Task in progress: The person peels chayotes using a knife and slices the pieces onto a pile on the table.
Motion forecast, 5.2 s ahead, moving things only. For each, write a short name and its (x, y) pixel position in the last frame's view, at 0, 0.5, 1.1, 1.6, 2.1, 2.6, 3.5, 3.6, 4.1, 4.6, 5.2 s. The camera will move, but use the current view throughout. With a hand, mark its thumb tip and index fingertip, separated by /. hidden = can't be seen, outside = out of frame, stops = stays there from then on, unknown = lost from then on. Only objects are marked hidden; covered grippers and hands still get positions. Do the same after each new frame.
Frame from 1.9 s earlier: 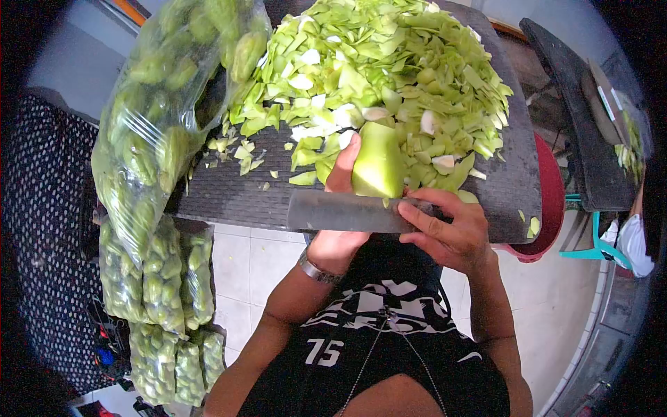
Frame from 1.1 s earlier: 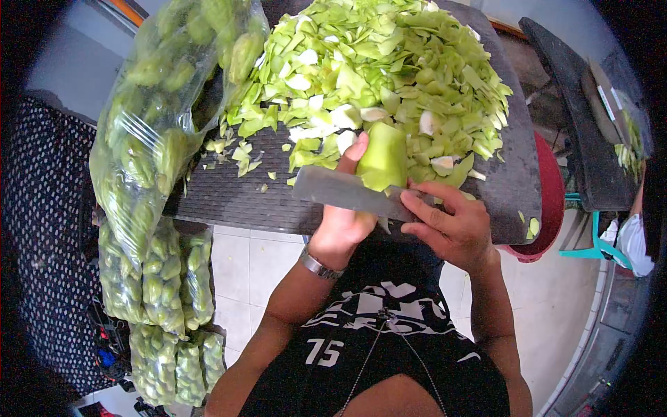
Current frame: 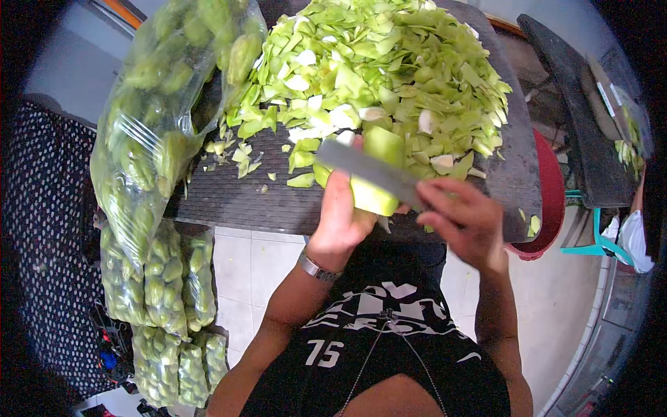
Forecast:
pale green chayote: (379, 165) (371, 186) (376, 163) (369, 167) (379, 161) (377, 160) (377, 183) (374, 183) (379, 159) (380, 164) (385, 164)
broad kitchen knife with black handle: (394, 181) (452, 146) (371, 193) (429, 150) (370, 200) (383, 190) (427, 148) (462, 136) (369, 204) (367, 205) (378, 202)
left hand: (348, 143)/(383, 145) (338, 146)/(385, 150) (343, 143)/(369, 138) (341, 138)/(373, 135) (348, 139)/(384, 141) (344, 141)/(377, 140) (347, 148)/(388, 146) (351, 147)/(393, 148) (357, 142)/(394, 146) (355, 146)/(391, 145) (358, 144)/(397, 146)
right hand: (423, 215)/(424, 183) (465, 176)/(467, 153) (410, 226)/(404, 192) (444, 193)/(444, 167) (402, 237)/(399, 205) (417, 219)/(413, 190) (450, 188)/(451, 163) (473, 167)/(472, 147) (407, 242)/(405, 207) (409, 232)/(406, 201) (420, 236)/(417, 206)

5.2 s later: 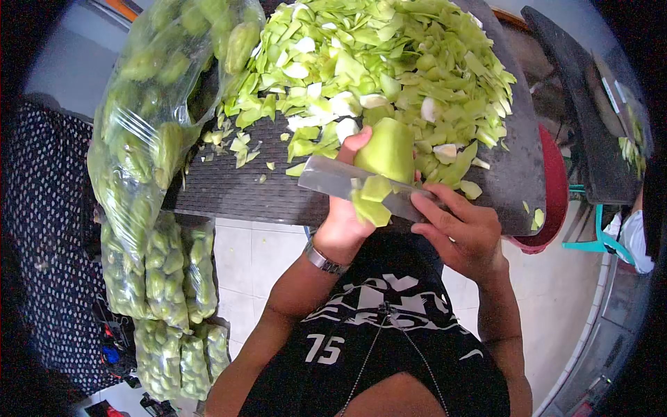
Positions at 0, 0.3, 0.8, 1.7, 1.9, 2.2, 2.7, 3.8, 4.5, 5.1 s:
pale green chayote: (387, 152) (377, 171) (384, 149) (376, 180) (370, 176) (375, 175) (384, 179) (383, 177) (365, 177) (383, 157)
broad kitchen knife with black handle: (379, 192) (409, 170) (390, 182) (422, 176) (488, 133) (417, 171) (450, 139) (414, 174) (495, 138) (395, 194)
left hand: (358, 132)/(399, 134) (351, 132)/(390, 133) (355, 128)/(385, 127) (343, 142)/(378, 139) (341, 140)/(385, 145) (352, 140)/(376, 134) (358, 147)/(398, 148) (354, 148)/(388, 145) (343, 146)/(383, 148) (349, 143)/(384, 139)
right hand: (422, 227)/(419, 196) (440, 204)/(440, 174) (428, 215)/(425, 185) (449, 204)/(451, 177) (501, 171)/(505, 149) (447, 213)/(448, 185) (460, 189)/(470, 157) (447, 204)/(445, 175) (513, 170)/(514, 151) (432, 224)/(432, 194)

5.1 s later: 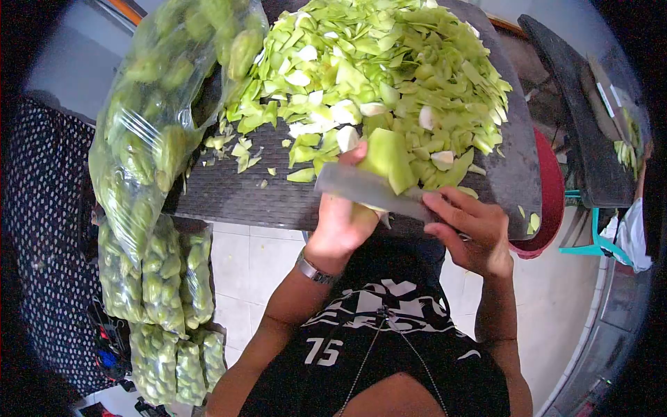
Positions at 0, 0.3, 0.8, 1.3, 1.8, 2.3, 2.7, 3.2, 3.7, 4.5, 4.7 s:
pale green chayote: (382, 163) (387, 193) (372, 165) (385, 161) (385, 161) (376, 183) (382, 158) (384, 158) (389, 157) (393, 159) (394, 164)
broad kitchen knife with black handle: (394, 198) (408, 168) (456, 159) (380, 200) (386, 197) (465, 137) (380, 196) (382, 201) (390, 191) (390, 193) (387, 199)
left hand: (350, 149)/(384, 146) (366, 166)/(394, 154) (350, 140)/(377, 140) (358, 142)/(394, 144) (359, 139)/(393, 141) (359, 148)/(391, 153) (356, 135)/(390, 142) (352, 142)/(389, 140) (359, 137)/(398, 139) (364, 136)/(403, 142) (366, 141)/(406, 149)
right hand: (431, 227)/(430, 197) (440, 202)/(442, 174) (470, 174)/(455, 178) (420, 228)/(416, 197) (428, 231)/(423, 200) (480, 169)/(482, 147) (416, 230)/(416, 199) (420, 223)/(419, 192) (430, 223)/(428, 193) (432, 220)/(429, 190) (428, 225)/(422, 195)

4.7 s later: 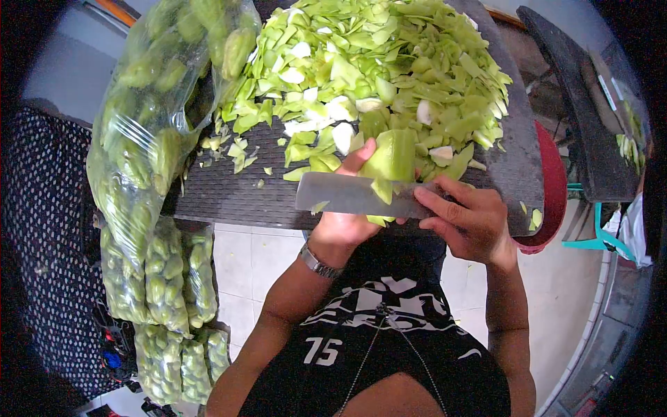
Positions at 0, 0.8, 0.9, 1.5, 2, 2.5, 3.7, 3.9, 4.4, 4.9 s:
pale green chayote: (390, 162) (366, 166) (371, 164) (371, 163) (366, 151) (372, 167) (377, 157) (376, 157) (380, 173) (382, 153)
broad kitchen knife with black handle: (384, 198) (467, 128) (434, 146) (429, 134) (430, 149) (444, 105) (379, 198) (380, 199) (401, 185) (379, 195)
left hand: (360, 139)/(402, 146) (342, 138)/(378, 140) (349, 139)/(381, 142) (345, 134)/(379, 135) (346, 130)/(366, 126) (356, 164)/(382, 139) (351, 135)/(381, 133) (354, 136)/(383, 136) (360, 149)/(388, 150) (353, 132)/(388, 128)
right hand: (426, 224)/(419, 194) (484, 166)/(485, 145) (462, 182)/(461, 157) (437, 183)/(446, 150) (391, 183)/(425, 151) (404, 154)/(428, 136) (408, 237)/(400, 200) (408, 238)/(400, 202) (438, 211)/(434, 181) (416, 235)/(410, 196)

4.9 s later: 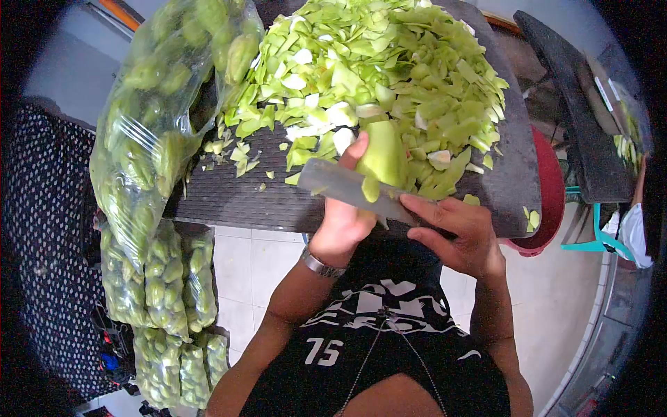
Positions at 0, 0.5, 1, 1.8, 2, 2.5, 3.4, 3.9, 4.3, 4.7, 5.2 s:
pale green chayote: (381, 156) (372, 170) (388, 157) (367, 164) (370, 157) (367, 176) (365, 173) (373, 155) (375, 192) (382, 170) (368, 186)
broad kitchen knife with black handle: (379, 197) (463, 140) (387, 197) (430, 157) (375, 205) (403, 163) (446, 140) (379, 195) (452, 134) (386, 211) (463, 140)
left hand: (354, 136)/(387, 132) (343, 137)/(384, 136) (356, 138)/(390, 134) (346, 139)/(382, 139) (351, 142)/(384, 140) (339, 145)/(372, 141) (341, 146)/(376, 145) (344, 140)/(378, 140) (351, 155)/(396, 161) (360, 150)/(395, 153) (345, 154)/(387, 162)
right hand: (415, 236)/(409, 198) (474, 179)/(473, 156) (422, 224)/(412, 192) (450, 193)/(450, 163) (410, 238)/(403, 199) (428, 201)/(428, 167) (466, 179)/(465, 150) (413, 229)/(407, 189) (471, 168)/(470, 140) (421, 238)/(413, 202) (478, 174)/(477, 148)

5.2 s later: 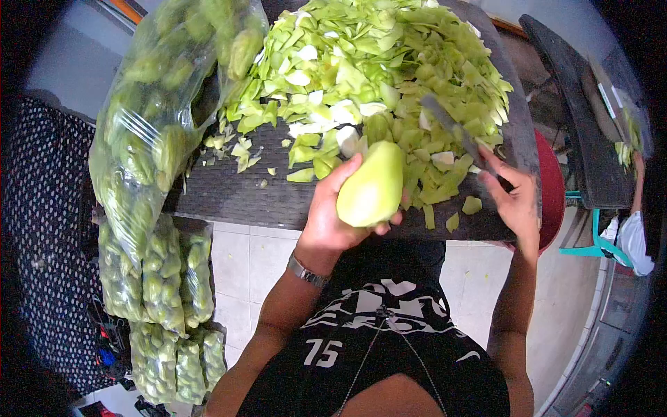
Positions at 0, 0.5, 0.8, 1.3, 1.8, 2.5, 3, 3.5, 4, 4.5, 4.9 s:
pale green chayote: (372, 186) (364, 170) (415, 223) (313, 162) (346, 151) (375, 143) (376, 144) (381, 157) (394, 167) stops
broad kitchen knife with black handle: (467, 142) (444, 148) (419, 158) (447, 164) (418, 163) (390, 146) (390, 146) (386, 165) (396, 177) (391, 170) (396, 180)
left hand: (349, 153)/(391, 162) (360, 161)/(366, 143) (421, 254)/(435, 172) (286, 142)/(308, 129) (319, 116)/(350, 121) (344, 119)/(373, 106) (348, 108)/(372, 108) (359, 117)/(382, 121) (361, 122)/(382, 122) (353, 129)/(372, 125) (356, 136)/(380, 128)
right hand: (481, 176)/(481, 150) (460, 186)/(466, 154) (442, 196)/(459, 149) (463, 203)/(482, 161) (433, 215)/(434, 177) (421, 194)/(408, 157) (419, 193)/(410, 154) (410, 201)/(405, 159) (408, 201)/(407, 171) (410, 200)/(409, 167) (408, 210)/(412, 166)

